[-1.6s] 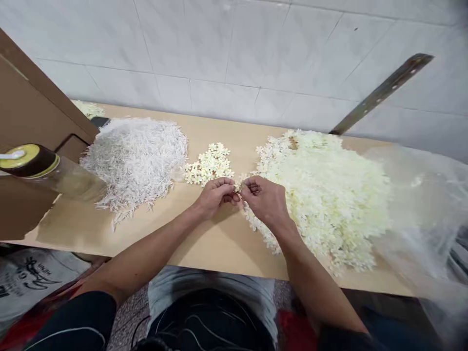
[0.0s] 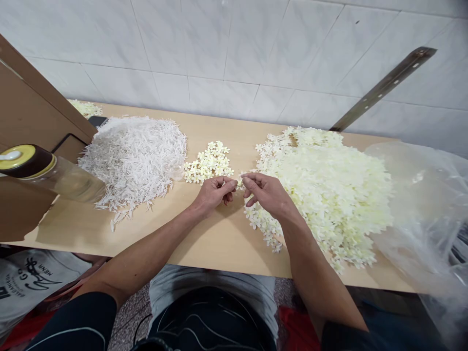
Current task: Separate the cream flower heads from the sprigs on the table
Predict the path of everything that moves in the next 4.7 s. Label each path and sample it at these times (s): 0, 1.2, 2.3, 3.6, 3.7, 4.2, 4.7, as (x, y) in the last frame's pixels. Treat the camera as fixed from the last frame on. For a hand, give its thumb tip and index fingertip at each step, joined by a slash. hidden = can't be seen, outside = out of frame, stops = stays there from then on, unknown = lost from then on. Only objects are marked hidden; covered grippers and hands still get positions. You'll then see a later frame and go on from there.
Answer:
cream flower head: hidden hidden hidden (248, 179) (249, 179) (258, 178) hidden
right hand: (243, 179)/(240, 179) (243, 176)/(242, 190) (244, 175)/(243, 179) (254, 175)/(253, 180) (255, 175)/(254, 180) (261, 176)/(261, 186) (270, 174)/(266, 175)

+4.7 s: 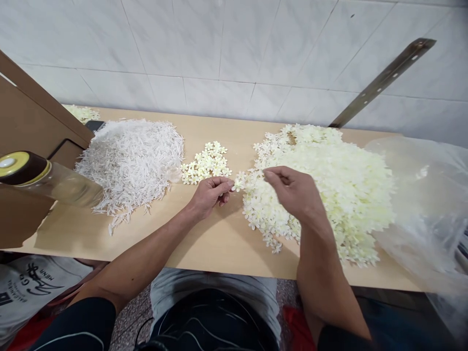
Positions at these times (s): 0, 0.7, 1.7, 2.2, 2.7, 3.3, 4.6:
cream flower head: hidden hidden hidden (260, 174) (274, 180) hidden hidden
right hand: (266, 173)/(263, 175) (241, 182)/(245, 192) (241, 175)/(243, 192) (262, 167)/(263, 175) (276, 169)/(276, 185) (268, 172)/(264, 177) (241, 178)/(251, 196)

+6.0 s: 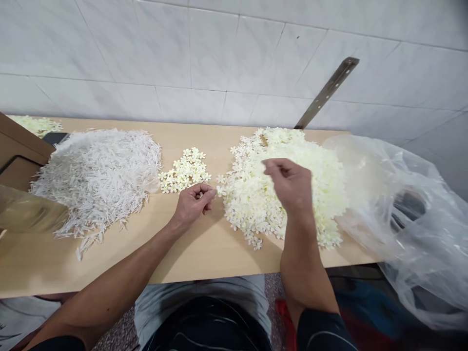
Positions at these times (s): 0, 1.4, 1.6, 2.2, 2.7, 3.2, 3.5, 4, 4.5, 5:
cream flower sprig: (219, 190) (219, 189) (215, 185) (212, 188) (220, 184) (220, 178) (217, 181) (217, 183) (212, 185) (211, 188)
left hand: (216, 191)/(213, 194) (219, 189)/(217, 189) (214, 185)/(214, 186) (209, 178)/(208, 187) (212, 179)/(212, 189) (206, 179)/(208, 190) (202, 176)/(207, 189) (204, 178)/(209, 191) (202, 176)/(208, 190) (208, 181)/(210, 190)
right hand: (266, 162)/(261, 163) (251, 167)/(248, 164) (215, 183)/(214, 183) (214, 186)/(220, 193) (222, 180)/(224, 190) (223, 176)/(222, 183) (217, 179)/(221, 187) (220, 178)/(224, 191) (213, 178)/(220, 191) (209, 181)/(215, 194)

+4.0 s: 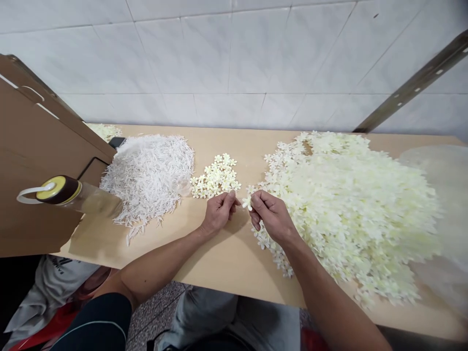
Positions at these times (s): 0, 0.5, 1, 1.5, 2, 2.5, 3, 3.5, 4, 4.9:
cream flower sprig: (248, 201) (242, 201) (241, 204) (239, 198) (239, 196) (238, 198) (236, 202) (239, 201) stops
left hand: (234, 192)/(238, 205) (233, 191)/(237, 205) (238, 198)/(239, 205) (237, 192)/(233, 201) (236, 190)/(232, 200) (236, 192)/(233, 201) (237, 198)/(239, 197) (237, 198)/(235, 198) (237, 197)/(238, 199) (237, 195)/(235, 195)
right hand: (251, 197)/(255, 210) (244, 196)/(250, 209) (239, 197)/(244, 210) (237, 202)/(241, 207) (237, 196)/(241, 203) (238, 200)/(243, 205) (242, 199)/(243, 208) (258, 197)/(260, 210) (249, 198)/(247, 196) (236, 203)/(238, 203)

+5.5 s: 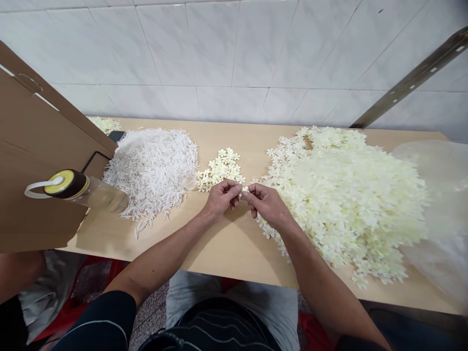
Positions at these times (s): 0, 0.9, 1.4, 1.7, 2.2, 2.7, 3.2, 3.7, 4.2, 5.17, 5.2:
cream flower sprig: (245, 189) (243, 189) (245, 191) (245, 190) (244, 192) (243, 196) (247, 200) (248, 202) (250, 196) (244, 192) (244, 192)
left hand: (243, 185)/(241, 189) (243, 184)/(238, 191) (245, 187)/(241, 193) (244, 188)/(241, 193) (244, 189)/(240, 194) (245, 188)/(242, 197) (248, 194)/(244, 198) (249, 197)/(247, 198) (249, 193)/(249, 192) (245, 189)/(244, 189) (245, 189)/(244, 189)
right hand: (241, 194)/(244, 196) (243, 196)/(246, 190) (246, 190)/(248, 197) (248, 189)/(246, 193) (243, 193)/(245, 196) (242, 192)/(247, 202) (247, 200)/(250, 206) (251, 201)/(253, 208) (252, 192)/(252, 201) (270, 201)/(270, 205) (273, 202)/(272, 204)

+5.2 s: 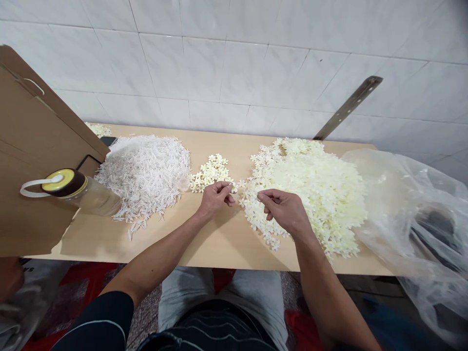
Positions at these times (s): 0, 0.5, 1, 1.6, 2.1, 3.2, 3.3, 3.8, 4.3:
cream flower sprig: (234, 188) (240, 194) (239, 193) (238, 198) (233, 191) (239, 192) (235, 191) (237, 193) (242, 194)
cream flower head: hidden hidden hidden hidden hidden hidden (247, 191) (264, 202) hidden
left hand: (235, 185)/(233, 186) (238, 194)/(237, 189) (234, 187)/(235, 184) (240, 191)/(237, 194) (234, 183)/(233, 187) (239, 190)/(235, 189) (235, 186)/(231, 188) (237, 190)/(232, 186) (243, 196)/(240, 192)
right hand: (257, 194)/(257, 197) (246, 190)/(243, 201) (240, 193)/(243, 198) (238, 197)/(239, 201) (233, 189)/(238, 199) (240, 190)/(243, 195) (246, 188)/(248, 194) (267, 195)/(264, 203) (269, 195)/(268, 192)

